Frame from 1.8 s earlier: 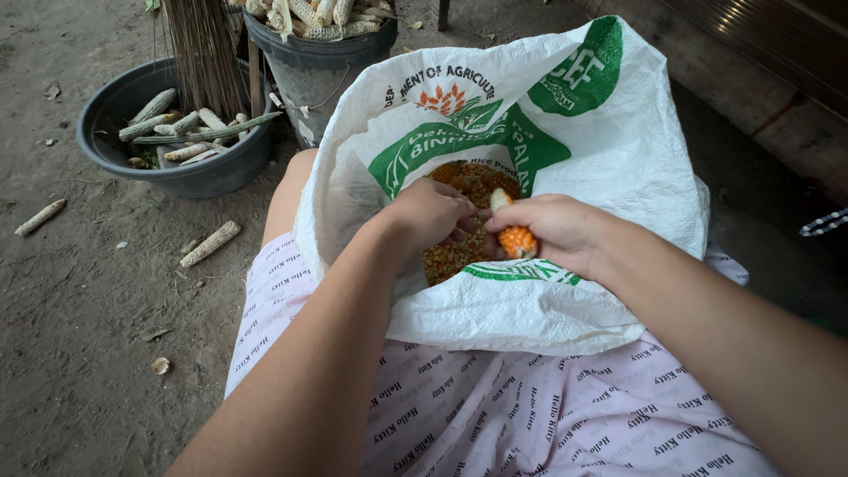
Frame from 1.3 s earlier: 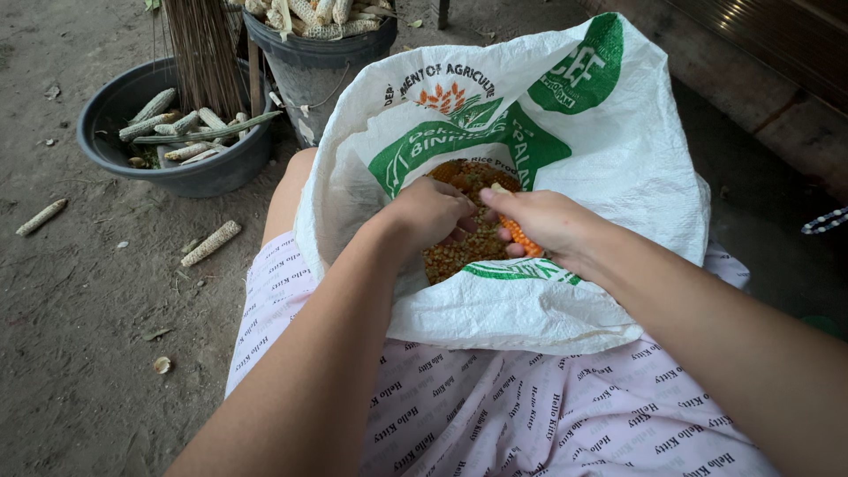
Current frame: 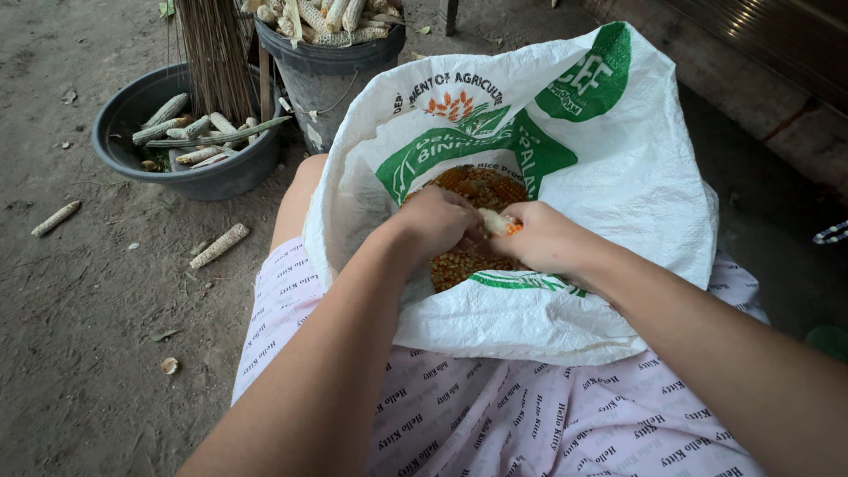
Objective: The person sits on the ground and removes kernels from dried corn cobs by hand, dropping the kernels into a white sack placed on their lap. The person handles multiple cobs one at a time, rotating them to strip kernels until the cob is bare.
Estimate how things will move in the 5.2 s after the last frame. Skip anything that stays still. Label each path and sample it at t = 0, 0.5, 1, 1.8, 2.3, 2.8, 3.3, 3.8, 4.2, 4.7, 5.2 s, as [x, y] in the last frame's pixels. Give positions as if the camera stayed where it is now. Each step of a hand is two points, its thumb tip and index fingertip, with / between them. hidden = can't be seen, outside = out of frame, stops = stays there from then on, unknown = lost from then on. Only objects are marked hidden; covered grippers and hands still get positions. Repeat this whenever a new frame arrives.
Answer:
partly shelled orange corn cob: [505, 227] [508, 235] [507, 226] [519, 221] [516, 231] [515, 230] [504, 225] [513, 218] [505, 213] [511, 223] [526, 207]
right hand: [483, 239]/[492, 235] [488, 216]/[508, 256] [492, 228]/[497, 248] [496, 213]/[506, 219] [495, 209]/[503, 231] [498, 229]/[498, 235] [499, 208]/[478, 219] [500, 215]/[506, 218] [500, 199]/[481, 205] [494, 192]/[495, 211] [492, 200]/[501, 201]

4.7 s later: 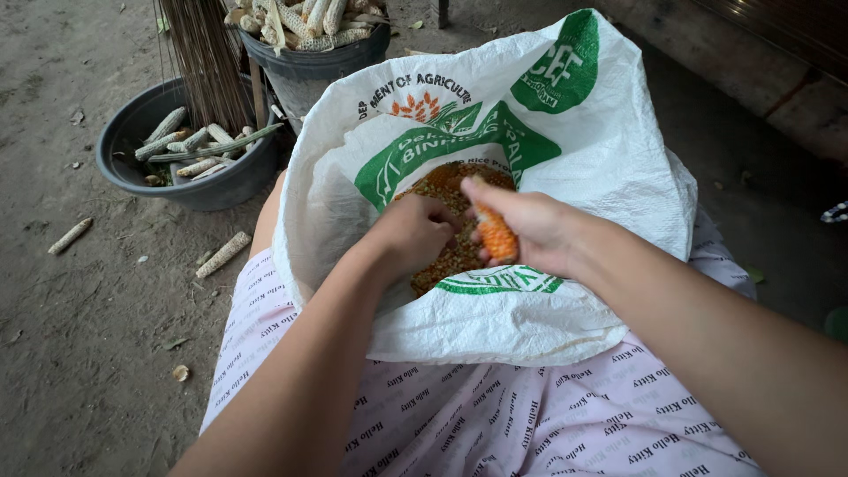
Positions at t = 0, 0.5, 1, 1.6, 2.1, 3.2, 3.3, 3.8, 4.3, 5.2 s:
partly shelled orange corn cob: [492, 225] [506, 208] [497, 217] [510, 225] [500, 222] [487, 217] [486, 221] [512, 221] [502, 223] [493, 224]
right hand: [472, 195]/[475, 214] [470, 203]/[480, 204] [472, 187]/[476, 199] [468, 188]/[482, 203] [474, 195]/[475, 201] [480, 191]/[468, 199] [481, 190]/[461, 203] [482, 181]/[491, 205] [468, 183]/[473, 208] [476, 185]/[452, 208]

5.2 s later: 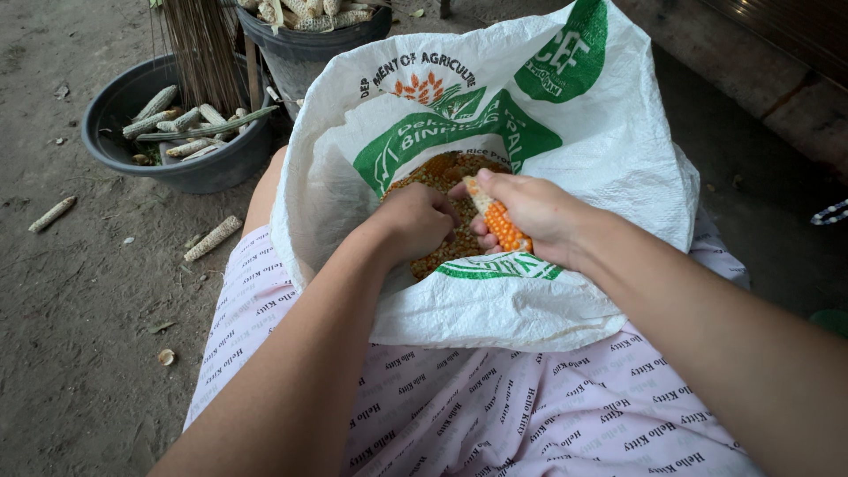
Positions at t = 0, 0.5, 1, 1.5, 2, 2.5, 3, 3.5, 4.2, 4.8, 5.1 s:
right hand: [482, 176]/[456, 198] [466, 181]/[458, 210] [471, 195]/[470, 225] [470, 195]/[468, 221] [478, 195]/[470, 201] [473, 193]/[474, 201] [482, 197]/[466, 208] [481, 188]/[465, 210] [471, 211]/[458, 222] [467, 216]/[469, 219] [479, 202]/[482, 219]

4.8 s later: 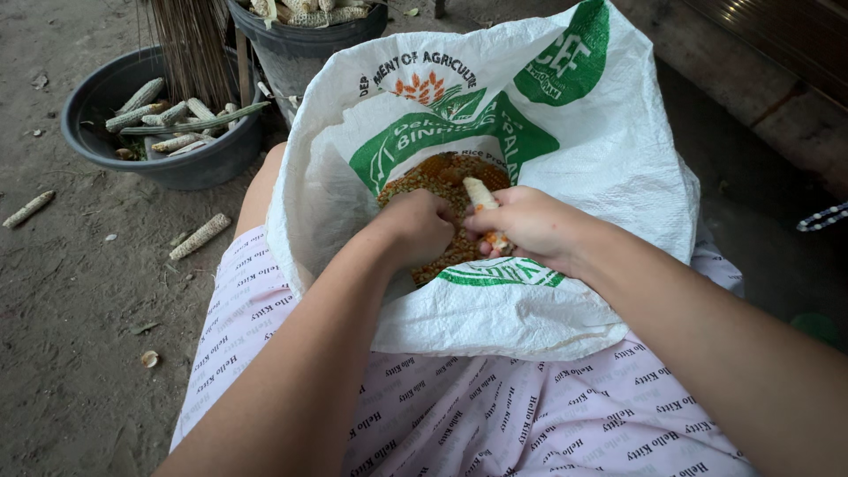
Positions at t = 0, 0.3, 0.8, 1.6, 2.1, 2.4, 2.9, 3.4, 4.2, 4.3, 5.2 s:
right hand: [467, 222]/[469, 224] [478, 208]/[481, 225] [461, 209]/[474, 235] [465, 196]/[475, 234] [476, 223]/[475, 233] [479, 228]/[478, 221] [470, 221]/[488, 210] [480, 192]/[476, 225] [481, 213]/[487, 218] [485, 209]/[487, 219] [482, 216]/[484, 222]

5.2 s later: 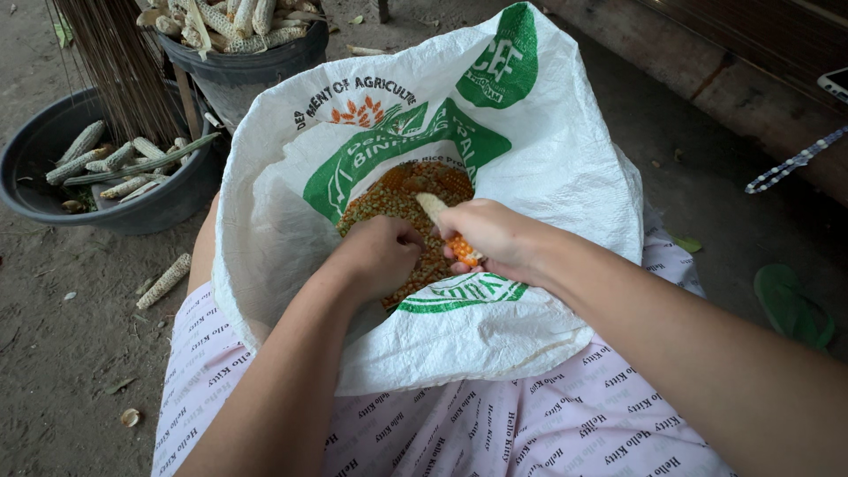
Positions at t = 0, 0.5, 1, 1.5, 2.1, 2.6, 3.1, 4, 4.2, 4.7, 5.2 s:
partly shelled orange corn cob: [449, 231] [450, 227] [450, 232] [443, 231] [446, 222] [446, 220] [451, 214] [454, 222] [463, 210] [453, 222] [452, 215]
left hand: [412, 251]/[420, 247] [410, 251]/[418, 246] [412, 252]/[418, 248] [411, 251]/[416, 246] [412, 250]/[415, 245] [407, 252]/[418, 247] [407, 253]/[418, 248] [407, 252]/[420, 248] [408, 251]/[419, 247] [407, 252]/[420, 247] [412, 234]/[420, 236]
right hand: [442, 230]/[445, 236] [433, 222]/[436, 230] [428, 209]/[447, 242] [440, 224]/[427, 240] [433, 217]/[434, 228] [437, 225]/[436, 232] [438, 201]/[434, 215] [439, 219]/[444, 231] [434, 212]/[450, 221] [437, 212]/[445, 235] [438, 218]/[448, 224]

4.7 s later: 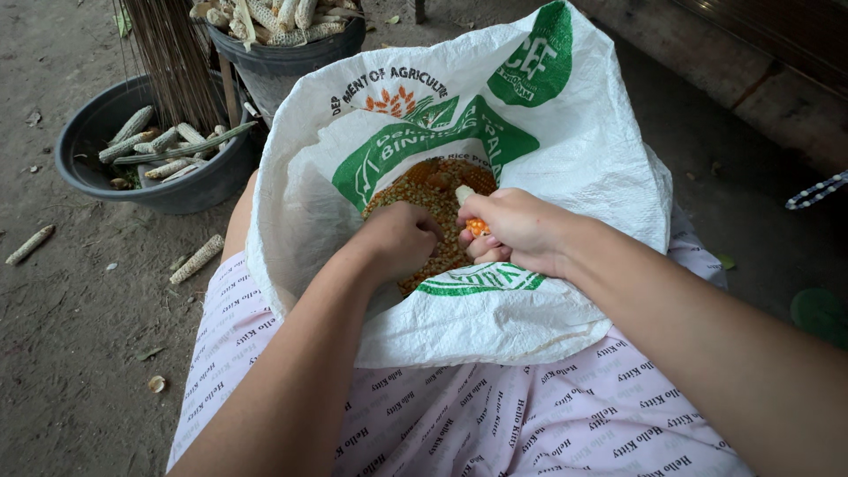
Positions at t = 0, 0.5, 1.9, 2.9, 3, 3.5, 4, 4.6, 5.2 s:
partly shelled orange corn cob: [472, 213] [471, 205] [465, 214] [457, 220] [458, 219] [455, 219] [453, 209] [449, 214] [451, 206]
left hand: [425, 241]/[437, 237] [430, 223]/[438, 226] [431, 201]/[449, 219] [425, 187]/[440, 221] [425, 186]/[440, 221] [426, 187]/[436, 221] [427, 194]/[432, 225] [430, 197]/[428, 230] [429, 199]/[434, 225]
right hand: [456, 202]/[463, 225] [457, 208]/[467, 214] [455, 212]/[461, 220] [442, 205]/[452, 228] [445, 198]/[451, 220] [445, 218]/[452, 229] [455, 226]/[451, 215] [451, 232]/[460, 226] [457, 196]/[441, 210]

